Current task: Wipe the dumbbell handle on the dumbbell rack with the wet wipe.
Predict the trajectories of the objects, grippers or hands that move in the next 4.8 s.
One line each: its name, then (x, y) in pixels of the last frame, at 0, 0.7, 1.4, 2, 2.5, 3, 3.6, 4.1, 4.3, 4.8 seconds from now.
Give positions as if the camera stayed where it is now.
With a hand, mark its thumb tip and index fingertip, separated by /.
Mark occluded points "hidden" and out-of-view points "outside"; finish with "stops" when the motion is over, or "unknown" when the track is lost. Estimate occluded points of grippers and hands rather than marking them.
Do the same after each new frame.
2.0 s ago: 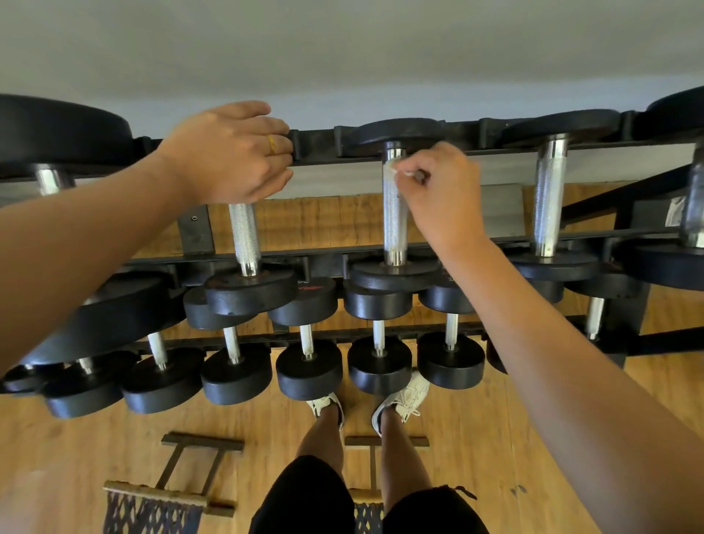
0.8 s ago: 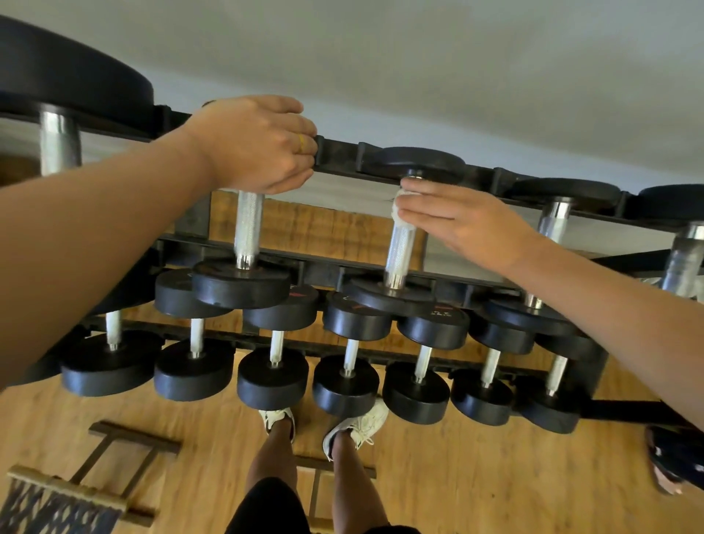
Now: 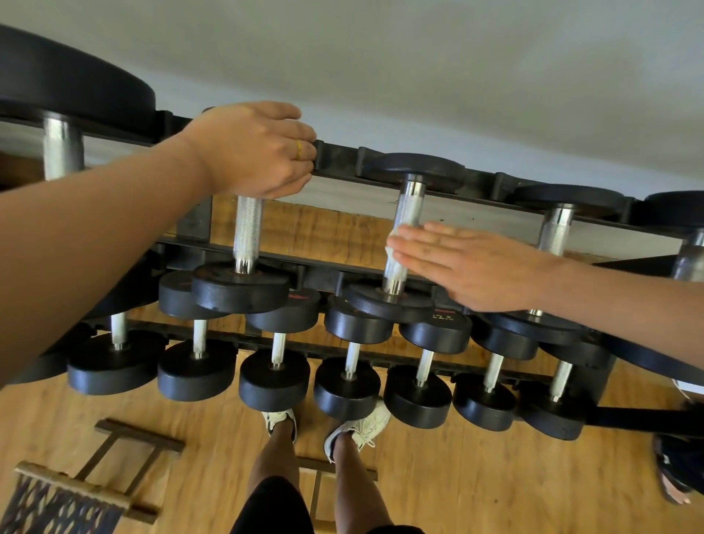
small white wet wipe: (392, 244) (382, 253) (401, 183) (389, 235) (385, 256) (391, 218) (391, 256) (410, 222) (475, 215) (606, 239)
left hand: (309, 170)/(294, 159) (309, 171)/(295, 158) (310, 177)/(295, 159) (310, 178)/(295, 159) (309, 180)/(295, 157) (311, 180)/(295, 158) (312, 176)/(296, 161) (314, 174)/(297, 167) (359, 198)/(358, 186) (458, 215)/(468, 186)
right hand: (453, 271)/(398, 247) (420, 275)/(384, 246) (385, 248)/(380, 202) (386, 285)/(378, 259) (392, 308)/(374, 288) (405, 248)/(393, 210) (444, 273)/(395, 261) (427, 236)/(416, 217) (486, 231)/(482, 210) (610, 248)/(619, 230)

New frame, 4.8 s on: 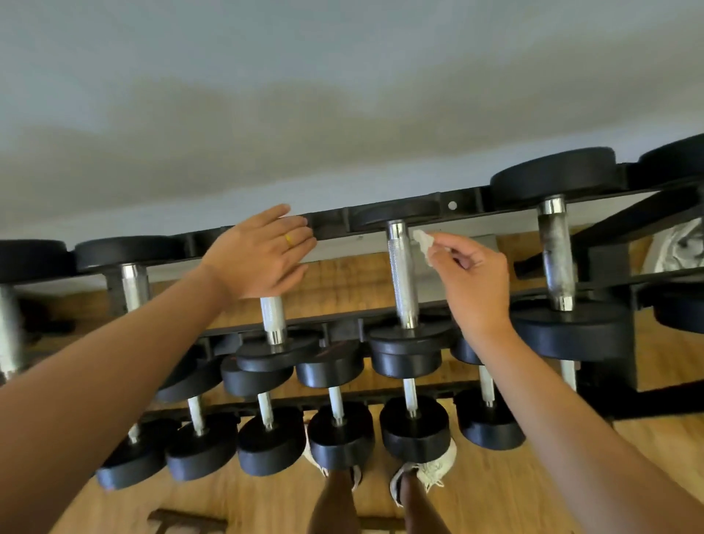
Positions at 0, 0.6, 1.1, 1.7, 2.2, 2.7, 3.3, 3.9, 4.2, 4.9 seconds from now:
small white wet wipe: (424, 242) (415, 231) (414, 232) (413, 231) (413, 232) (414, 239) (411, 236) (412, 240) (416, 271) (418, 283)
left hand: (304, 259)/(306, 231) (296, 256)/(297, 239) (299, 250)/(296, 239) (311, 349)/(300, 322) (312, 345)/(302, 325) stops
right hand: (432, 249)/(429, 232) (418, 239)/(414, 226) (415, 242)/(410, 231) (414, 239)/(409, 230) (415, 241)/(407, 230) (415, 231)/(406, 234) (412, 238)/(410, 227) (410, 241)/(406, 229) (415, 270)/(414, 255) (417, 284)/(411, 269)

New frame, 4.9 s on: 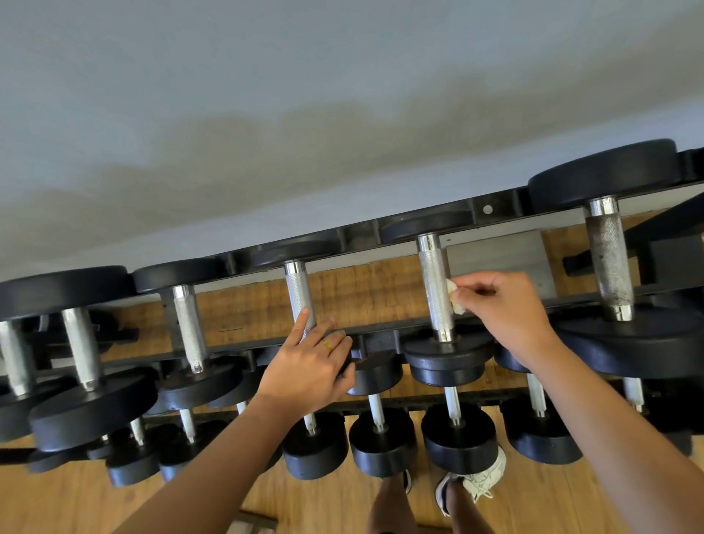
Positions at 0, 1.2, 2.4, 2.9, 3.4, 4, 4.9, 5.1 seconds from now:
small white wet wipe: (454, 295) (437, 251) (433, 245) (438, 267) (440, 294) (431, 244) (435, 332) (441, 297)
right hand: (453, 296)/(446, 281) (439, 249)/(434, 239) (435, 244)/(431, 238) (439, 258)/(433, 253) (442, 291)/(435, 287) (438, 246)/(433, 245) (442, 328)/(442, 342) (446, 293)/(442, 301)

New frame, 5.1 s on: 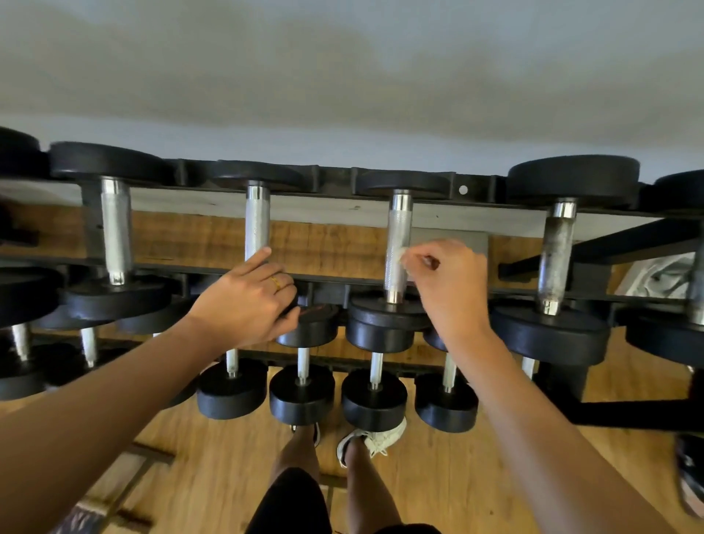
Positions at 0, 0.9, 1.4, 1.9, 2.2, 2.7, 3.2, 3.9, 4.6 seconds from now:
small white wet wipe: (404, 259) (385, 257) (379, 262) (380, 261) hidden hidden hidden hidden (400, 240)
left hand: (297, 300)/(284, 288) (297, 300)/(281, 293) (297, 301)/(279, 293) (298, 300)/(279, 292) (297, 300)/(279, 292) (298, 302)/(292, 284) (296, 304)/(312, 268) (297, 302)/(306, 269) (299, 301)/(298, 272)
right hand: (409, 255)/(404, 263) (420, 298)/(387, 284) (392, 323)/(376, 288) (389, 327)/(376, 285) (377, 267)/(368, 221) (365, 264)/(369, 225) (362, 256)/(372, 220) (384, 290)/(380, 249) (370, 271)/(404, 226)

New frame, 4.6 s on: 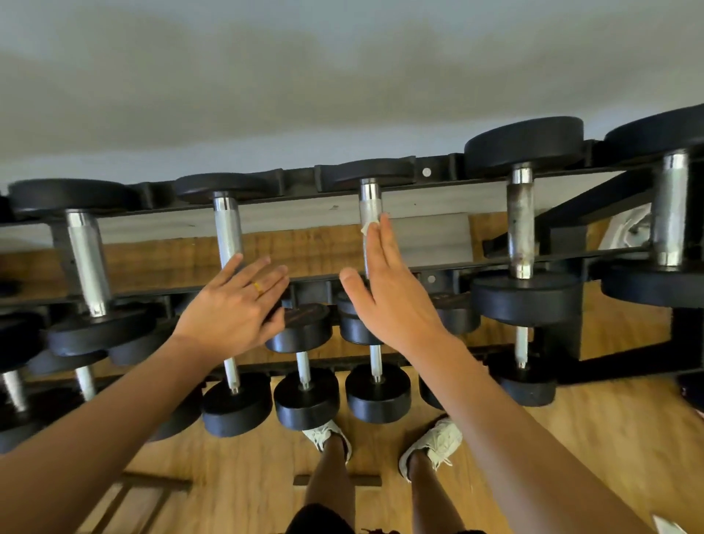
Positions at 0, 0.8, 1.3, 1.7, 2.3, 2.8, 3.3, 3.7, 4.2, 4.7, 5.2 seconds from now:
small white wet wipe: (368, 228) (426, 247) (550, 220) (548, 197) (553, 184) (547, 190) (536, 179) (534, 178) (548, 190) (537, 205) (537, 247)
left hand: (282, 303)/(277, 275) (295, 301)/(304, 275) (421, 271)/(402, 232) (424, 279)/(397, 258) (420, 278)/(402, 258) stops
right hand: (343, 262)/(371, 215) (438, 254)/(432, 226) (562, 227)/(561, 198) (558, 195)/(556, 175) (550, 182)/(556, 170) (559, 176)/(546, 174) (535, 189)/(537, 179) (533, 182)/(534, 174) (547, 174)/(544, 170) (538, 205)/(536, 195) (543, 246)/(535, 231)

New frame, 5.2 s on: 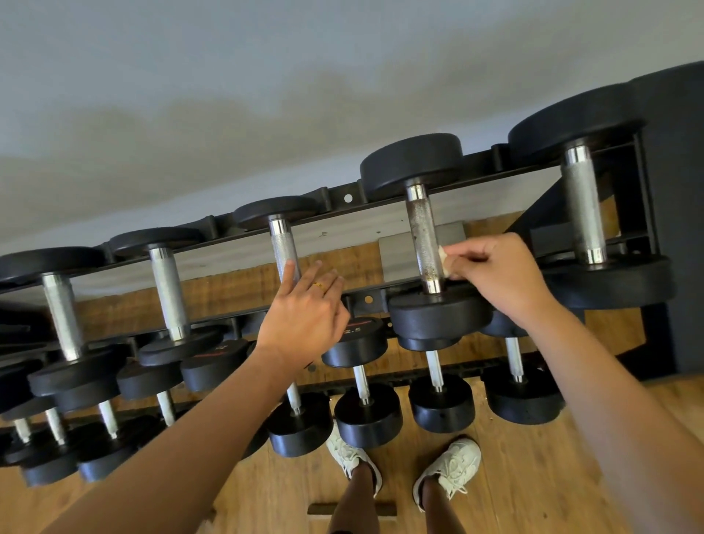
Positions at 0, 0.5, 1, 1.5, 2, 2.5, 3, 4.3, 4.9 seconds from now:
small white wet wipe: (444, 260) (445, 270) (446, 255) (424, 214) (433, 244) (436, 264) (421, 195) (432, 281) (412, 212)
right hand: (449, 258)/(442, 244) (449, 268)/(442, 255) (449, 255)/(441, 242) (428, 211)/(425, 204) (435, 237)/(430, 231) (435, 258)/(432, 253) (426, 191)/(421, 188) (438, 275)/(437, 284) (443, 220)/(413, 208)

